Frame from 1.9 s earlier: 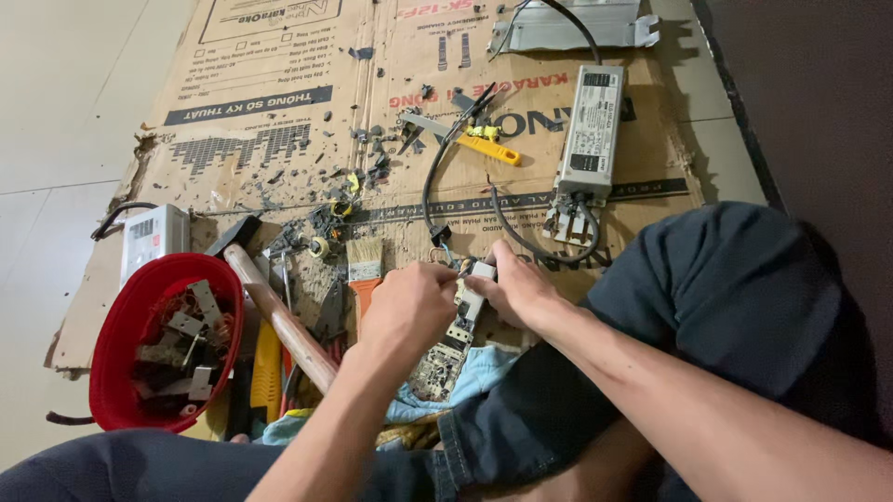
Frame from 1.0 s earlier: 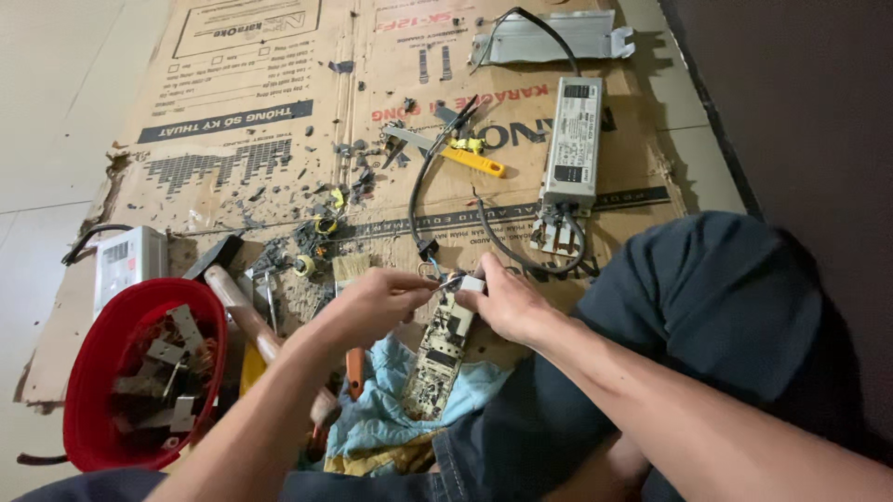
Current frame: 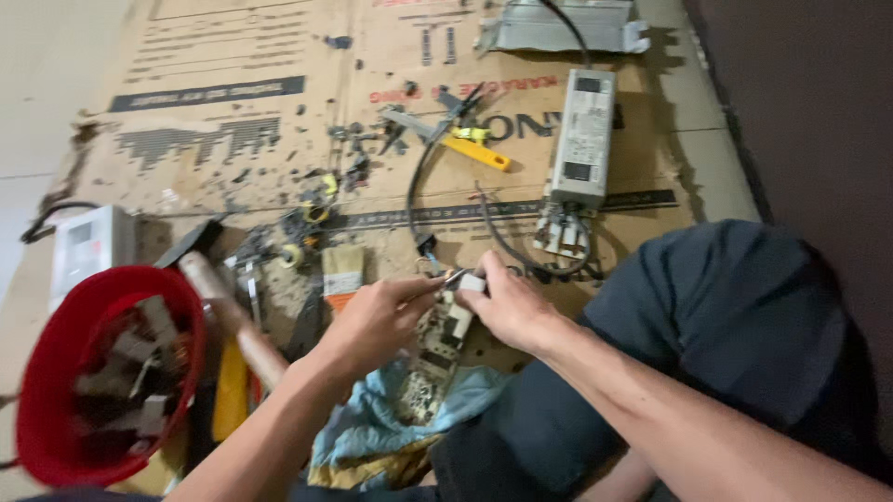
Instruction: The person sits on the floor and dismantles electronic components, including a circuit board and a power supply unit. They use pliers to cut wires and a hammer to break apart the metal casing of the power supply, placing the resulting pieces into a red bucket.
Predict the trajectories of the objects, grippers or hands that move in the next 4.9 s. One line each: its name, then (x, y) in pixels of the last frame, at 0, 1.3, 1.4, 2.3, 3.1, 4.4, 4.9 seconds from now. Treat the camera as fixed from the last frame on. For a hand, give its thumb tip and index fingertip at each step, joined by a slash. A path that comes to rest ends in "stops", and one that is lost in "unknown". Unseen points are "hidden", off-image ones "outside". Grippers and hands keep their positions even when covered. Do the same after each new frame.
wooden-handled screwdriver: (430, 289) (427, 270) (428, 268) (442, 294) hidden (455, 262) (444, 265)
left hand: (434, 297)/(443, 288) (457, 276)/(452, 275) (457, 275)/(454, 277) (437, 304)/(453, 334) (459, 310)/(461, 322) (466, 269)/(465, 275) (454, 270)/(461, 262)
right hand: (458, 292)/(474, 284) (460, 289)/(464, 292) (456, 282)/(460, 290) (461, 281)/(466, 291) (458, 289)/(452, 276) (470, 280)/(486, 286) (438, 300)/(469, 287)

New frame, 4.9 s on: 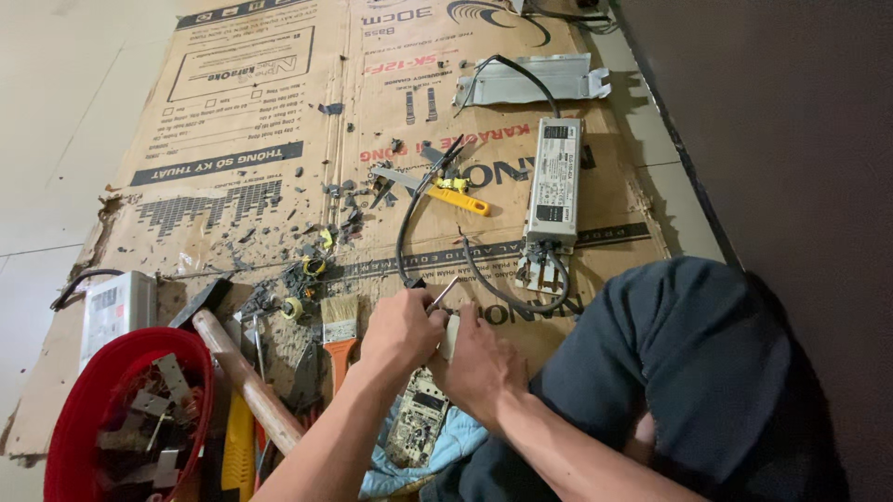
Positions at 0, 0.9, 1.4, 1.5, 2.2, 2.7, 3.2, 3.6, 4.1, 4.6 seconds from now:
circuit board with white block: (427, 397) (433, 379) (434, 384) (434, 385) (434, 374) (437, 357) (428, 368) (431, 376) (433, 378) (438, 387)
wooden-handled screwdriver: (430, 307) (393, 342) (400, 335) (401, 334) (408, 326) (360, 429) stops
left hand: (437, 311)/(446, 302) (408, 338)/(414, 329) (425, 340)/(433, 339) (424, 329)/(425, 331) (416, 335)/(422, 319) (329, 385)/(329, 391) (334, 426)/(279, 407) (315, 417)/(288, 400) (314, 376)/(288, 391) (354, 383)/(331, 378)
right hand: (423, 341)/(453, 326) (425, 341)/(466, 309) (433, 334)/(459, 304) (435, 334)/(462, 299) (434, 327)/(468, 297) (461, 319)/(491, 295) (456, 312)/(467, 319) (438, 292)/(468, 299) (461, 295)/(478, 312) (460, 303)/(472, 309)

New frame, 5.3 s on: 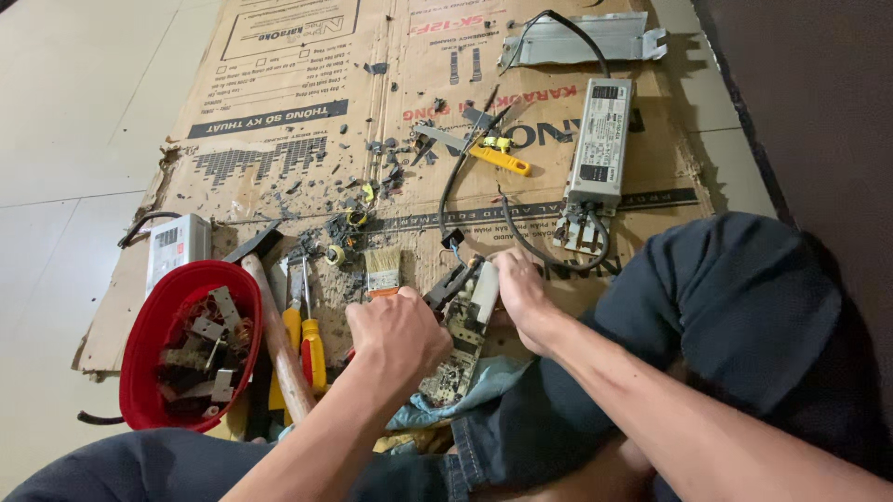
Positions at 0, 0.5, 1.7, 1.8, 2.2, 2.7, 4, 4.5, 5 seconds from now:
circuit board with white block: (462, 339) (479, 330) (489, 330) (493, 324) (489, 332) (482, 341) (477, 337) (487, 341) (474, 342)
red and black pliers: (438, 298) (454, 291) (461, 314) (458, 315) (456, 314) (445, 336) (382, 325) (382, 323) (363, 338)
left hand: (435, 328)/(401, 323) (452, 319)/(418, 317) (475, 340)/(469, 338) (459, 327)/(444, 322) (467, 324)/(443, 323) (478, 311)/(467, 321) (398, 326)/(364, 341) (388, 343)/(373, 336) (344, 323)/(342, 326)
right hand: (502, 262)/(493, 266) (502, 236)/(498, 262) (501, 246)/(498, 255) (509, 241)/(507, 247) (500, 247)/(500, 251) (507, 255)/(496, 256) (484, 269)/(499, 270) (484, 263)/(508, 269) (477, 281)/(487, 280)

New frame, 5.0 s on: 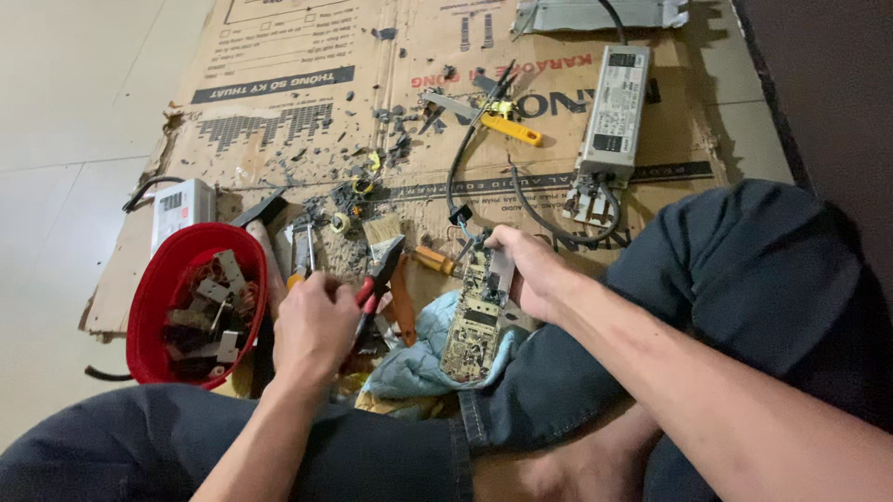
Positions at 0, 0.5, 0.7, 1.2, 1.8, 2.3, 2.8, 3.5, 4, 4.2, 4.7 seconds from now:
circuit board with white block: (479, 311) (473, 306) (470, 305) (465, 319) (466, 316) (465, 316) (489, 295) (492, 269) (523, 257) (519, 265) (521, 264)
red and black pliers: (370, 293) (372, 293) (405, 299) (416, 282) (427, 274) (426, 273) (420, 269) (338, 270) (363, 299) stops
black cable with end cap: (460, 148) (460, 148) (460, 148) (460, 148) (460, 148) (460, 148) (460, 148) (460, 148) (460, 148) (460, 148) (432, 149)
left hand: (348, 288)/(346, 292) (370, 332)/(380, 319) (399, 340)/(420, 333) (410, 319)/(410, 285) (432, 325)/(434, 307) (437, 285)/(425, 297) (438, 286)/(433, 304) (371, 284)/(359, 286) (429, 266)/(426, 239) (484, 250)/(478, 237) (459, 211)/(448, 200)
right hand: (483, 250)/(493, 250) (475, 233)/(473, 242) (479, 223)/(471, 238) (453, 225)/(440, 254) (470, 233)/(454, 249) (472, 235)/(458, 249) (502, 204)/(492, 226) (491, 216)/(507, 208) (500, 208)/(522, 193) (499, 219)/(525, 195) (491, 173)/(501, 211)

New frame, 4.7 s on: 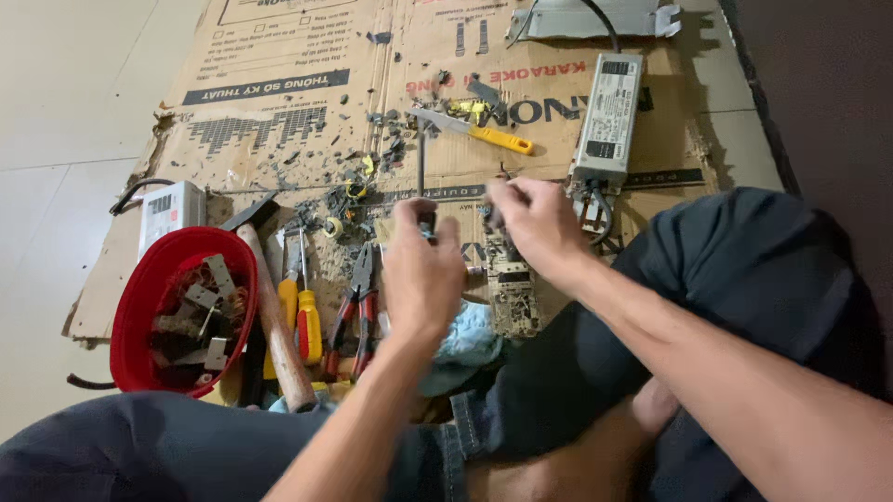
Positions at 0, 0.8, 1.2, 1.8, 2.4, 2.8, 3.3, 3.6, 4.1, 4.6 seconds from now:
circuit board with white block: (512, 276) (509, 276) (509, 276) (531, 219) (522, 267) (516, 285) (514, 291) (508, 291) stops
wooden-handled screwdriver: (472, 269) (472, 269) (472, 269) (472, 269) (461, 292) (448, 342) (433, 309) (445, 295) (447, 278) (438, 304)
black cable with end cap: (421, 165) outside (672, 53) stops
light blue cloth: (463, 346) (383, 388) (398, 380) (427, 369) (452, 385) stops
left hand: (450, 223)/(439, 212) (500, 293)/(469, 256) (518, 338)/(485, 333) (454, 338)/(444, 350) (434, 308)/(433, 296) (469, 335)/(438, 356) (432, 312)/(441, 311) (445, 315)/(451, 309) (454, 308)/(456, 309) (443, 303)/(453, 284)
right hand: (481, 186)/(492, 223) (652, 62)/(655, 72) (568, 173)/(566, 182) (514, 197)/(519, 181) (505, 261)/(502, 240) (483, 261)/(489, 248) (480, 264)/(481, 248) (472, 260)/(474, 241) (474, 268)/(477, 247) (473, 265)/(477, 250)

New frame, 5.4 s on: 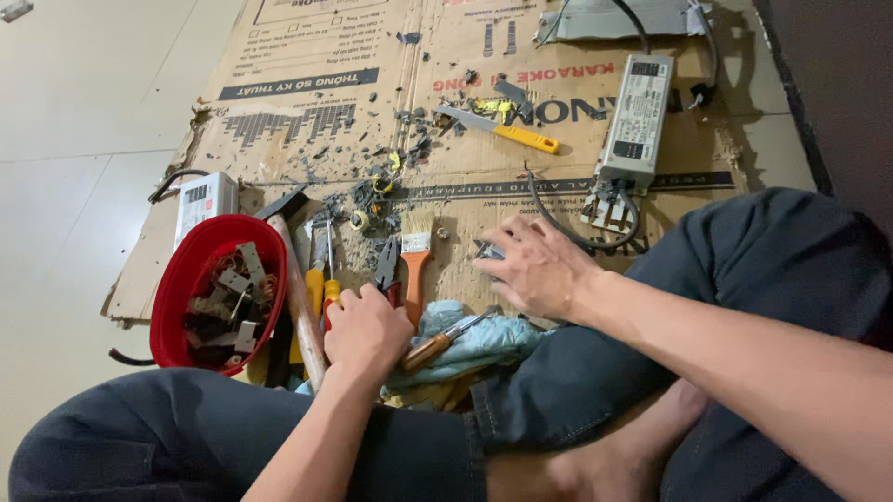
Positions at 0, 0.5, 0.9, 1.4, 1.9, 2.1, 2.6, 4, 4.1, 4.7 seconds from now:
circuit board with white block: (530, 282) (533, 279) (532, 270) (535, 271) (542, 257) (544, 260) (551, 259) (544, 235) (544, 235) (547, 268)
red and black pliers: (382, 289) (376, 269) (448, 282) (458, 283) (470, 273) (491, 278) (487, 277) (482, 260) (484, 258) (464, 293)
left hand: (401, 313)/(371, 304) (384, 292)/(368, 291) (450, 298)/(434, 317) (456, 288)/(442, 311) (495, 297)/(470, 311) (514, 270)/(523, 293) (503, 242)/(519, 262) (489, 280)/(486, 273) (490, 284)/(490, 273) (377, 256)/(379, 254)
right hand: (492, 287)/(484, 269) (501, 265)/(511, 243) (509, 245)/(521, 220) (504, 246)/(516, 229) (505, 231)/(523, 198) (517, 192)/(525, 216) (535, 182)/(544, 209) (478, 276)/(485, 273) (478, 279)/(489, 269) (518, 220)/(526, 227)

